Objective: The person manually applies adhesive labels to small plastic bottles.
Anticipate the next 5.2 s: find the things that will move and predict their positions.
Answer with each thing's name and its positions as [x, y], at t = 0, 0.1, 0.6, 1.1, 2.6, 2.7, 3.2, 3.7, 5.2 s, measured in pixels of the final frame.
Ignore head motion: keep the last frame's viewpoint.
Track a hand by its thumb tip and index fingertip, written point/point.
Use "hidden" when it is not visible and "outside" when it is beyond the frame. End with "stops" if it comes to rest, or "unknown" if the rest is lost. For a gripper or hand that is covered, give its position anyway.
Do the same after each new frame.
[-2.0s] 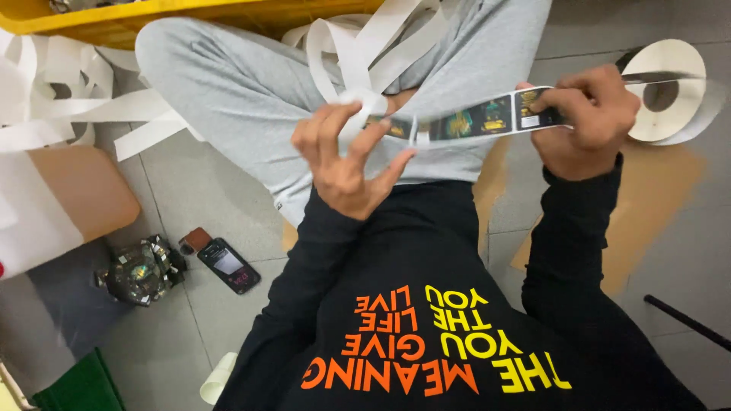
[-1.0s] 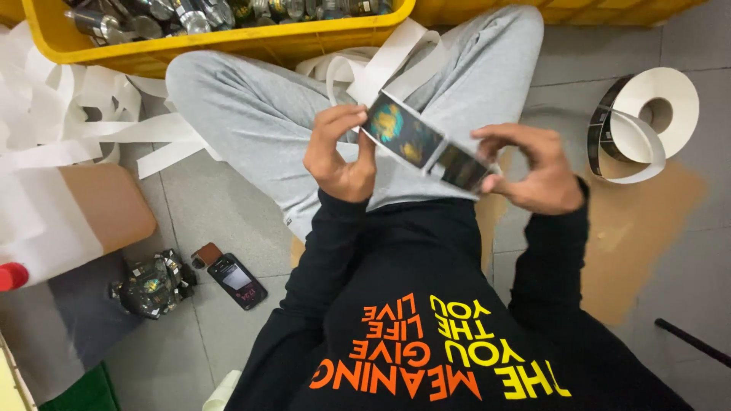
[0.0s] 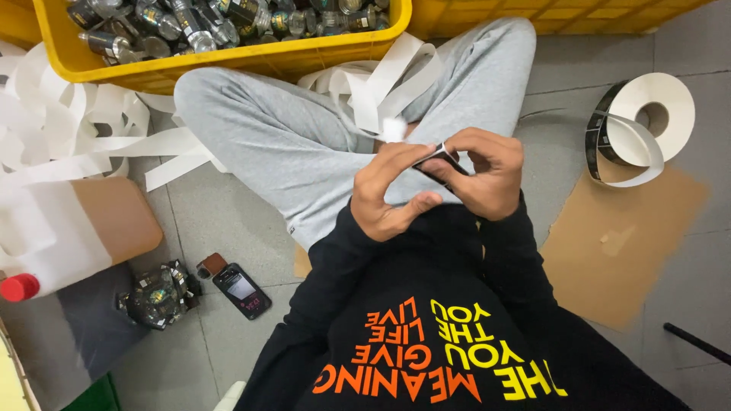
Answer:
strip of black labels on white backing: [445, 166] [446, 163] [445, 165] [456, 157] [456, 156] [465, 144] stops
black adhesive label with colorful logo: [429, 155] [429, 151] [430, 146] [430, 119] [318, 118] [320, 119] [405, 146] [402, 157] [371, 181]
left hand: [444, 200]/[432, 149] [443, 192]/[430, 142] [424, 166]/[414, 132] [352, 135]/[347, 116] [293, 114]/[286, 102] [298, 116]/[288, 105] [392, 142]/[383, 126] [411, 189]/[395, 125] [375, 197]/[353, 143]
right hand: [425, 162]/[437, 154] [423, 157]/[438, 151] [422, 158]/[458, 129] [440, 151]/[468, 116] [444, 160]/[455, 121] [443, 155]/[460, 119] [388, 171]/[403, 124] [394, 186]/[402, 144] unknown

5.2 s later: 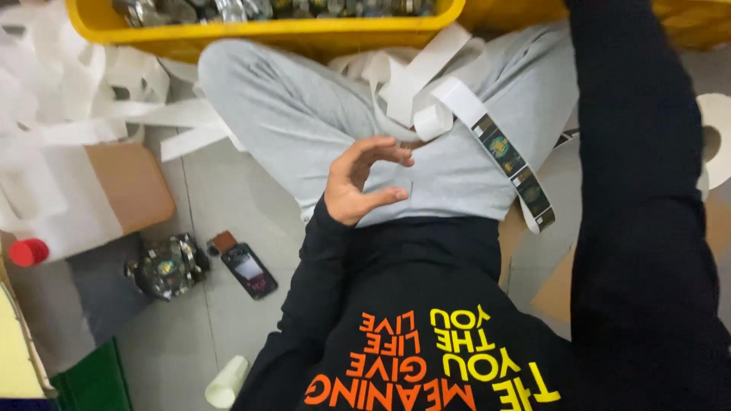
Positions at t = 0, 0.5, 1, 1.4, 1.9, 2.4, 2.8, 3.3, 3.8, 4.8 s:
black adhesive label with colorful logo: [409, 183] [409, 174] [417, 168] [423, 174] [424, 179] [427, 187] [428, 178] [443, 163] stops
small clear plastic bottle: hidden hidden [532, 82] [462, 129] [471, 147] [473, 148] [473, 154] stops
left hand: [411, 199]/[395, 141] [419, 198]/[407, 139] [426, 197]/[412, 135] [427, 201]/[424, 142] [430, 208]/[423, 155] [430, 216]/[426, 164] [427, 208]/[416, 160] [433, 163]/[452, 164] stops

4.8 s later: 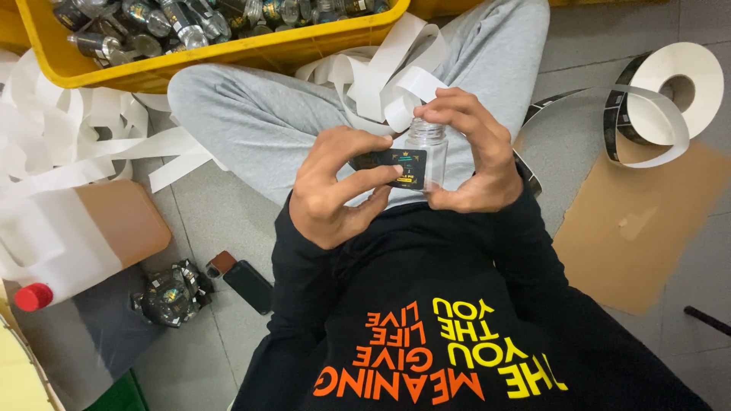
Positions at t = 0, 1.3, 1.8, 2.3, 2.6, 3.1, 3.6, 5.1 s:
black adhesive label with colorful logo: [396, 167] [400, 172] [401, 189] [396, 186] [396, 185] [386, 182] [388, 182] [377, 173]
small clear plastic bottle: [427, 156] [428, 166] [412, 181] [406, 181] [405, 181] [396, 177] [396, 174] [378, 168]
left hand: [388, 170]/[402, 171] [394, 173]/[404, 173] [427, 237]/[417, 132] [428, 215]/[423, 143] [423, 213]/[420, 141] [413, 207]/[406, 140] [413, 216]/[402, 137] [394, 184]/[385, 144]
right hand: [420, 176]/[425, 115] [421, 184]/[430, 129] [407, 203]/[416, 147] [404, 207]/[411, 146] [404, 203]/[414, 148] [389, 188]/[407, 141] [391, 209]/[403, 136] [381, 202]/[386, 121]

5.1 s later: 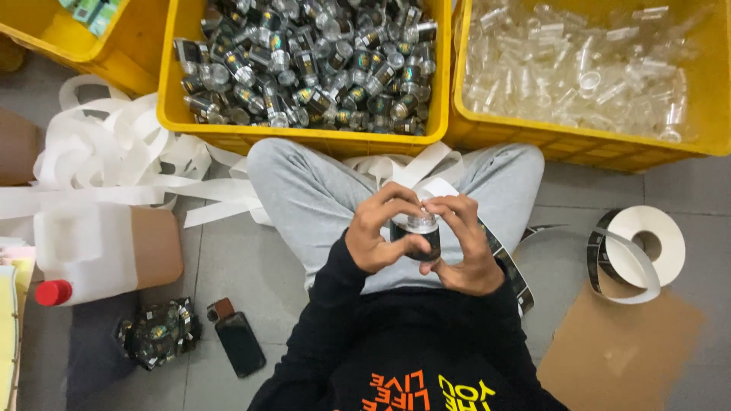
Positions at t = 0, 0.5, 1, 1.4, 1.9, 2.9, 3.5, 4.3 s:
black adhesive label with colorful logo: [415, 239] [413, 237] [418, 242] [418, 240] [422, 243] [423, 243] [426, 248] [432, 250]
small clear plastic bottle: [416, 235] [415, 235] [419, 238] [419, 237] [422, 239] [424, 240] [427, 244] [432, 246]
left hand: [430, 247]/[426, 217] [434, 249]/[422, 218] [436, 268]/[424, 219] [437, 274]/[426, 216] [432, 248]/[426, 218] [434, 251]/[424, 218] [433, 258]/[424, 224] [427, 263]/[423, 227]
right hand: [410, 265]/[426, 203] [408, 262]/[423, 203] [407, 263]/[425, 207] [411, 262]/[426, 205] [422, 277]/[426, 207] [422, 276]/[426, 207] [429, 280]/[426, 209] [448, 287]/[421, 212]

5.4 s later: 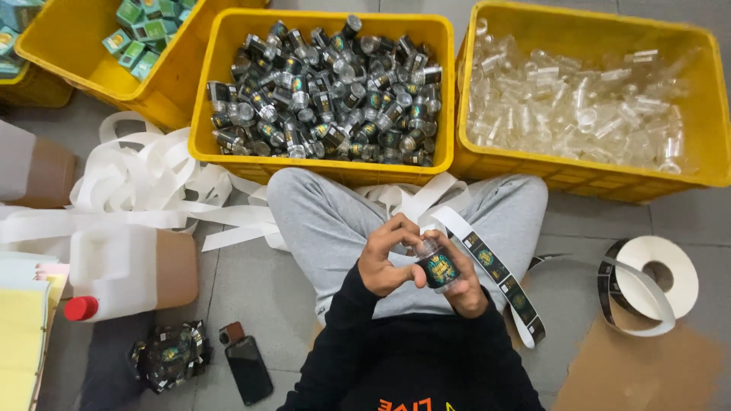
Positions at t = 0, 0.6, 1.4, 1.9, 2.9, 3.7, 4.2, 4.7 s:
black adhesive label with colorful logo: [437, 268] [439, 260] [439, 256] [439, 256] [438, 256] [441, 251] stops
small clear plastic bottle: [436, 266] [438, 259] [438, 255] [439, 255] [438, 255] [441, 251] stops
left hand: [428, 284]/[422, 251] [425, 266]/[421, 246] [430, 277]/[420, 248] [429, 274]/[421, 250] [428, 273]/[420, 249] [435, 273]/[422, 248] [436, 269]/[422, 248] [432, 263]/[421, 250]
right hand: [466, 295]/[425, 233] [473, 279]/[422, 225] [480, 263]/[428, 226] [476, 268]/[425, 225] [459, 259]/[424, 228] [481, 246]/[421, 225] stops

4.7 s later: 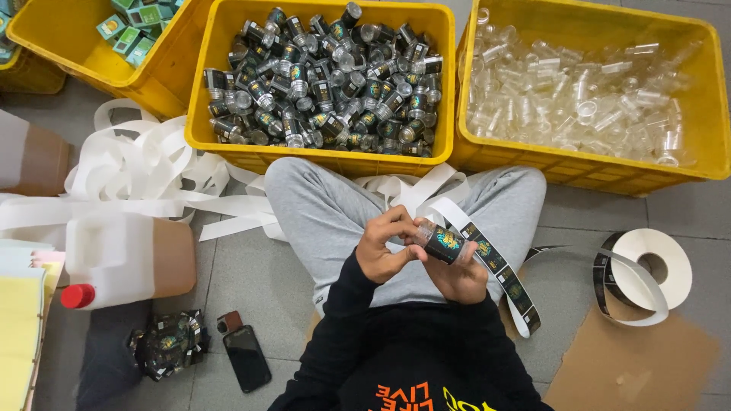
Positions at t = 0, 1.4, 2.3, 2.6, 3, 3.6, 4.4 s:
black adhesive label with colorful logo: [444, 244] [447, 240] [443, 244] [445, 243] [449, 241] [445, 245] [433, 258]
small clear plastic bottle: [443, 243] [446, 240] [442, 243] [442, 242] [447, 240] [444, 244] [433, 255]
right hand: [481, 241]/[422, 218] [481, 236]/[433, 215] [477, 244]/[425, 219] [481, 239]/[431, 219] [484, 237]/[432, 216] [476, 257]/[426, 214] [434, 292]/[426, 226]

